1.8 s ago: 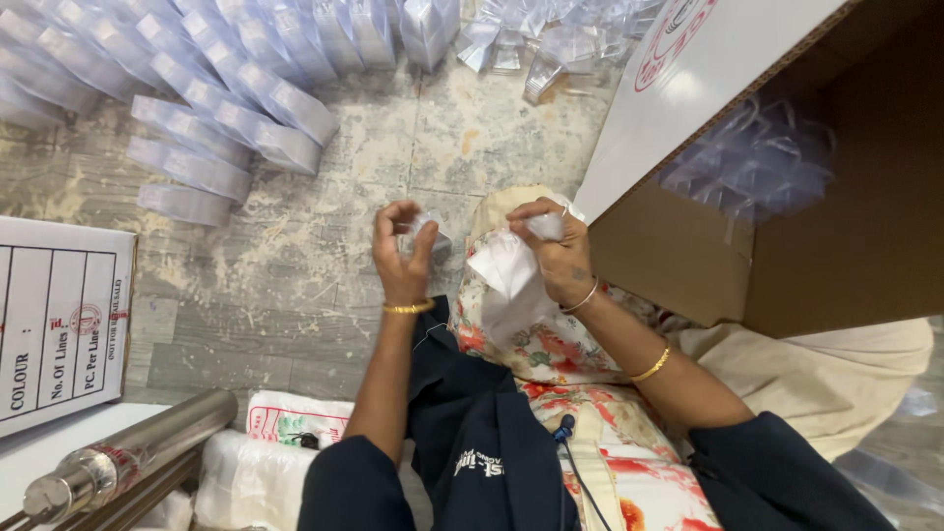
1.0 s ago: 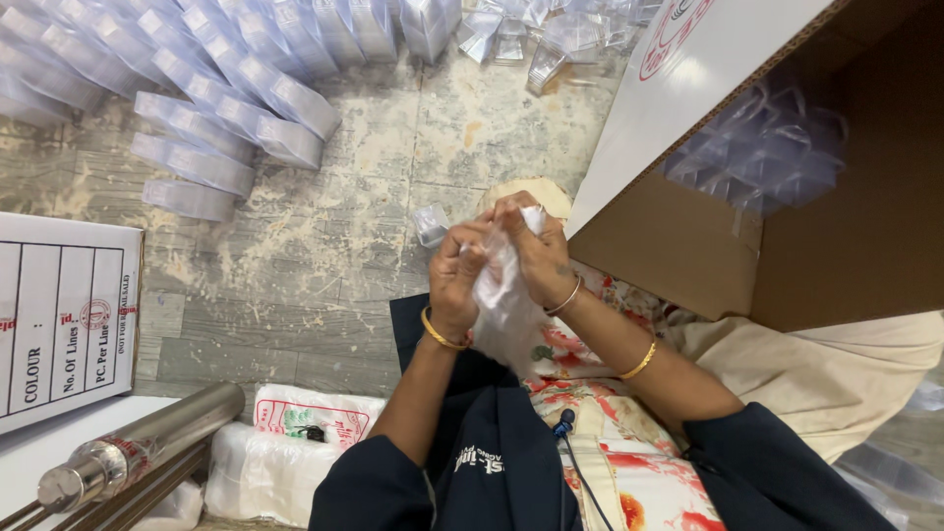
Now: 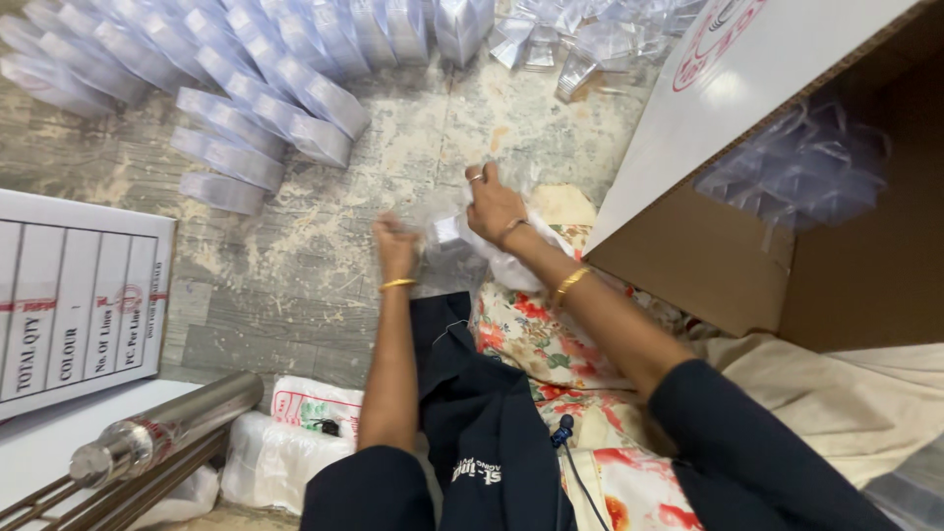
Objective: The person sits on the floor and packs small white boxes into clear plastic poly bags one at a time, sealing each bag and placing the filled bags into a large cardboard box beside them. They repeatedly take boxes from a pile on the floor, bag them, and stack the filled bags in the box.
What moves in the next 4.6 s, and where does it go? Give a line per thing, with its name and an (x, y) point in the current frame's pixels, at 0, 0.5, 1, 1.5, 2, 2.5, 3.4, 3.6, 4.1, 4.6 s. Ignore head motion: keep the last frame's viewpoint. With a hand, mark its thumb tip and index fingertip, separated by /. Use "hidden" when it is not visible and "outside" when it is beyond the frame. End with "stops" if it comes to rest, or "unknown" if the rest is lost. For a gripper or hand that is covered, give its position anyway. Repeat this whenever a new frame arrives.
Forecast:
bunch of clear poly bags: (516, 254) (520, 277) (521, 272) (522, 271) (520, 289) (511, 316) (527, 276) (575, 269) (757, 250) (736, 314)
stack of clear plastic boxes: (448, 236) (448, 236) (448, 236) (448, 236) (448, 236) (448, 236) (468, 252) (543, 284) (802, 184) hidden
stack of clear plastic boxes: (320, 140) (324, 136) (411, 192) (446, 235) (448, 234) (449, 233) (453, 236) (496, 266) (802, 144) hidden
left hand: (417, 223)/(389, 199) (347, 123)/(302, 100) (439, 195)/(393, 167) (457, 256)/(433, 215) (515, 256)/(486, 227) (443, 269)/(432, 266) (480, 243)/(467, 235) (490, 275)/(472, 238) (777, 196)/(744, 163) (440, 155)/(415, 139)
right hand: (475, 206)/(470, 177) (521, 227)/(527, 212) (526, 214)/(527, 213) (532, 194)/(538, 214) (514, 209)/(513, 224) (499, 263)/(515, 268) (455, 251)/(436, 220) (516, 298)/(528, 262) (849, 117)/(837, 116) (760, 232)/(769, 208)

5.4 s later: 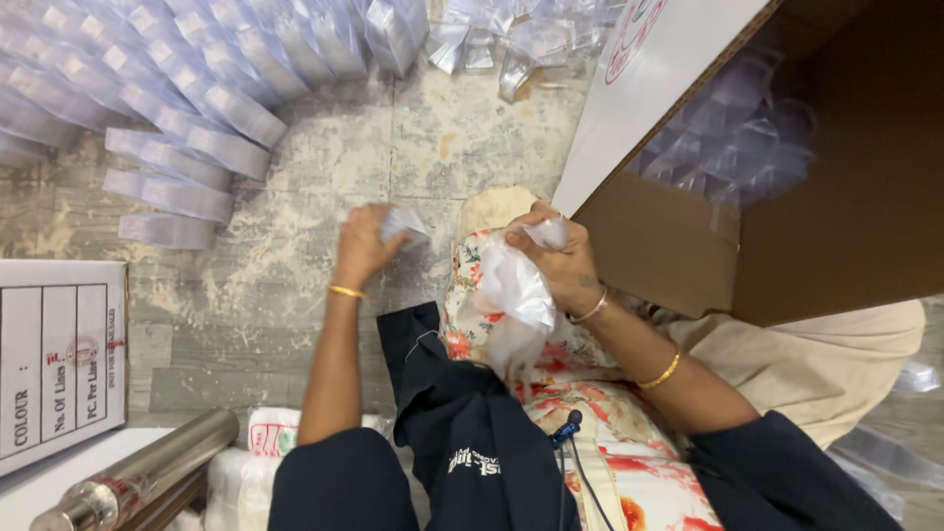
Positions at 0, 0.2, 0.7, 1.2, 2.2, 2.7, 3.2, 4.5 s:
bunch of clear poly bags: (518, 292) (500, 283) (501, 313) (502, 271) (506, 298) (483, 299) (494, 291) (507, 255)
stack of clear plastic boxes: (403, 226) (415, 256) stops
stack of clear plastic boxes: (229, 150) (229, 150) (229, 150) (229, 150) (245, 152) (372, 238) (406, 245) (400, 246)
left hand: (413, 230)/(391, 196) (429, 245)/(416, 220) (449, 275)/(447, 271) (389, 233)/(380, 224) (272, 149)/(224, 134) (392, 243)/(349, 218) (426, 259)/(386, 222) (382, 242)/(393, 234)
right hand: (505, 237)/(516, 229) (499, 245)/(517, 236) (508, 225)/(495, 240) (432, 224)/(433, 210) (496, 246)/(502, 239) (480, 252)/(496, 240) (493, 225)/(494, 231) (429, 227)/(423, 209)

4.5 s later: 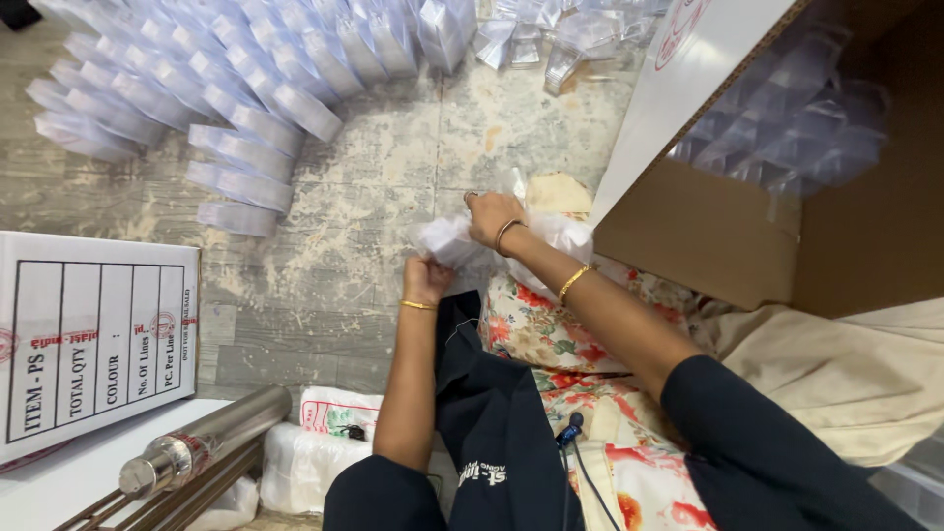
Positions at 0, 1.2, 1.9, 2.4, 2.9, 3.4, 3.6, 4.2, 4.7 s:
bunch of clear poly bags: (549, 248) (820, 241) (835, 137) (840, 135) (744, 258) (549, 275) (541, 266) (544, 282) (547, 294)
stack of clear plastic boxes: (456, 251) (810, 195) hidden hidden hidden hidden hidden hidden hidden
stack of clear plastic boxes: (444, 236) (876, 131) hidden hidden hidden hidden hidden hidden hidden
stack of clear plastic boxes: (238, 218) (238, 218) (238, 218) (238, 218) (241, 214) (415, 229) (460, 220) stops
left hand: (427, 232)/(438, 225) (786, 235)/(767, 185) (549, 249)/(546, 231) (317, 196)/(269, 184) (250, 195)/(179, 181) (420, 233)/(399, 208) (459, 207)/(447, 190) (531, 236)/(524, 236) (531, 242)/(514, 233)
right hand: (472, 219)/(467, 202) (918, 118)/(942, 109) (836, 33)/(849, 44) (857, 20)/(870, 25) (783, 218)/(774, 175) (548, 225)/(552, 219) (545, 218)/(558, 209) (537, 222)/(546, 218) (532, 236)/(552, 226)

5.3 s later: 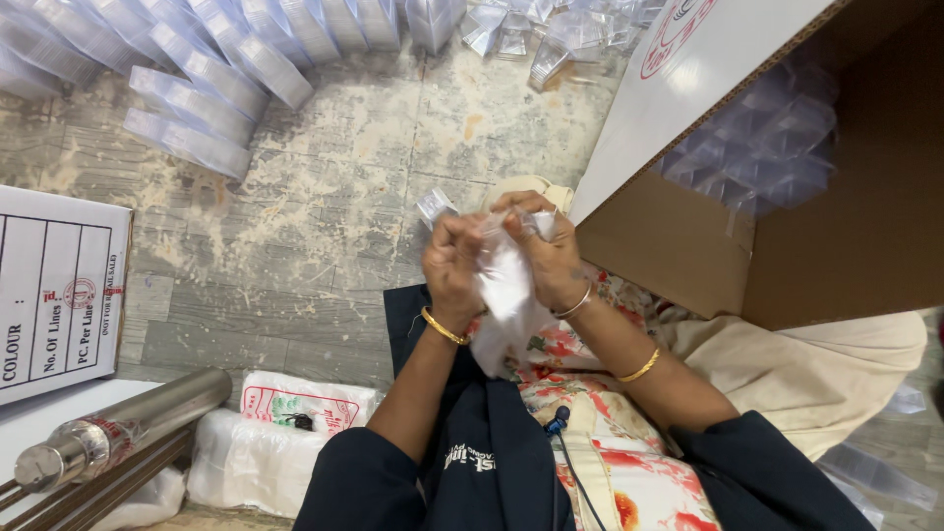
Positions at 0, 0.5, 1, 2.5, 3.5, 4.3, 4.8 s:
bunch of clear poly bags: (506, 292) (513, 288) (500, 299) (499, 253) (501, 241) (508, 294) (509, 247)
stack of clear plastic boxes: (205, 150) (205, 150) (205, 150) (210, 150) (428, 211) (432, 203) (420, 206)
left hand: (475, 232)/(479, 238) (501, 230)/(494, 229) (469, 231)/(468, 238) (227, 137)/(167, 122) (446, 226)/(403, 188) (466, 257)/(458, 255) (400, 205)/(394, 196)
right hand: (511, 223)/(516, 224) (517, 220)/(524, 213) (529, 213)/(518, 226) (508, 194)/(510, 189) (520, 184)/(522, 210) (502, 196)/(498, 222) (440, 192)/(445, 180)

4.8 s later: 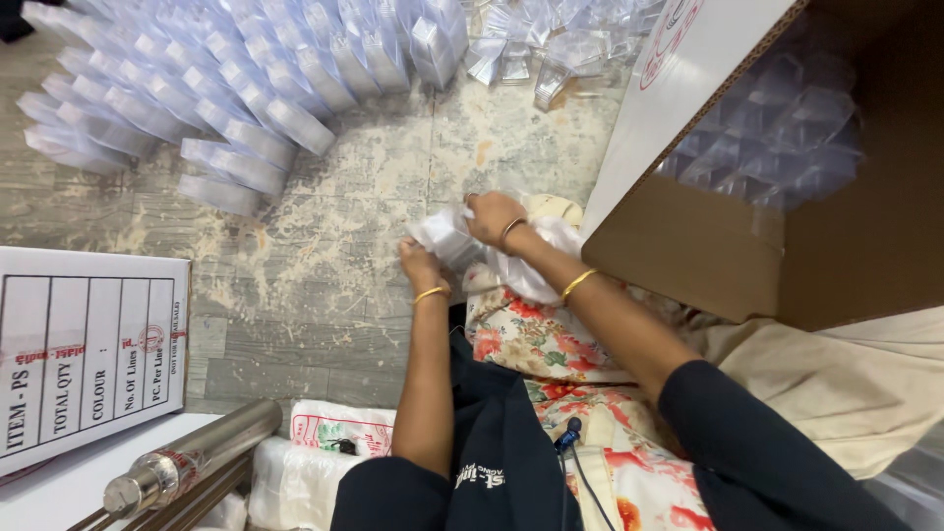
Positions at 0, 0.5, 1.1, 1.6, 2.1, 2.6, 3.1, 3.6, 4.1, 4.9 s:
bunch of clear poly bags: (531, 263) (541, 259) (766, 305) (753, 433) (683, 443) (620, 358) (579, 349) (526, 321) (508, 308) (512, 317)
stack of clear plastic boxes: (451, 246) (450, 246) (718, 277) hidden hidden hidden hidden hidden hidden hidden
stack of clear plastic boxes: (441, 232) (442, 234) (809, 208) hidden hidden hidden hidden hidden hidden hidden
stack of clear plastic boxes: (249, 170) (249, 170) (249, 170) (249, 170) (249, 170) (249, 170) (293, 211) (397, 240) hidden hidden
left hand: (423, 232)/(417, 224) (469, 239)/(463, 221) (684, 320)/(679, 254) (696, 272)/(700, 232) (284, 160)/(236, 127) (278, 173)/(211, 134) (307, 211)/(262, 188) (401, 247)/(378, 216) (486, 260)/(472, 245) (498, 273)/(491, 270)
right hand: (459, 216)/(463, 204) (451, 250)/(427, 215) (791, 235)/(861, 199) (806, 498)/(816, 502) outside (667, 463)/(633, 407) (581, 316)/(567, 317) (518, 278)/(529, 266) (502, 248)/(517, 243) (504, 244)/(504, 244)

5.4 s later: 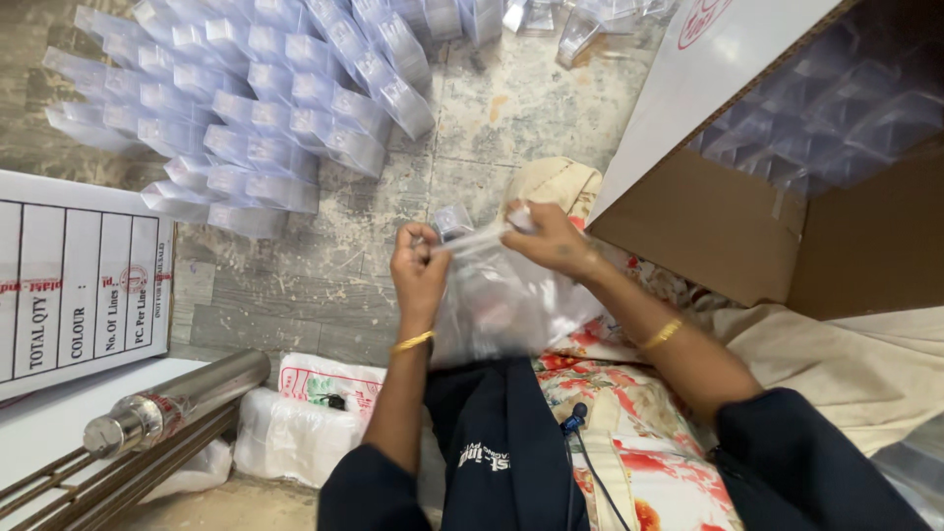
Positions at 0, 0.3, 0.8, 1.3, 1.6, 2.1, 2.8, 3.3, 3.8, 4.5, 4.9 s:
bunch of clear poly bags: (509, 295) (532, 238) (515, 243) (539, 268) (550, 256) (540, 256) (523, 279) (527, 272) (542, 254) (642, 283) (711, 177)
stack of clear plastic boxes: (451, 224) (451, 224) (451, 224) (451, 224) (451, 224) (451, 224) (451, 224) (451, 224) (447, 239) (600, 260) (719, 100)
stack of clear plastic boxes: (356, 150) (356, 150) (348, 139) (420, 194) (408, 212) (442, 225) (442, 225) (442, 225) (441, 228) (699, 242) (762, 55)
left hand: (443, 246)/(428, 232) (424, 210)/(425, 207) (366, 130)/(314, 115) (444, 196)/(402, 165) (444, 229)/(419, 198) (463, 247)/(414, 205) (457, 250)/(443, 230) (414, 209)/(419, 209) (439, 249)/(416, 207) (550, 290)/(542, 226) (704, 130)/(678, 83)
right hand: (501, 231)/(503, 223) (463, 202)/(465, 200) (500, 190)/(498, 169) (524, 211)/(534, 198) (543, 197)/(553, 186) (527, 202)/(531, 199) (525, 220)/(532, 229) (460, 196)/(467, 203) (471, 217)/(443, 181) (617, 268)/(679, 226) (779, 7)/(762, 1)

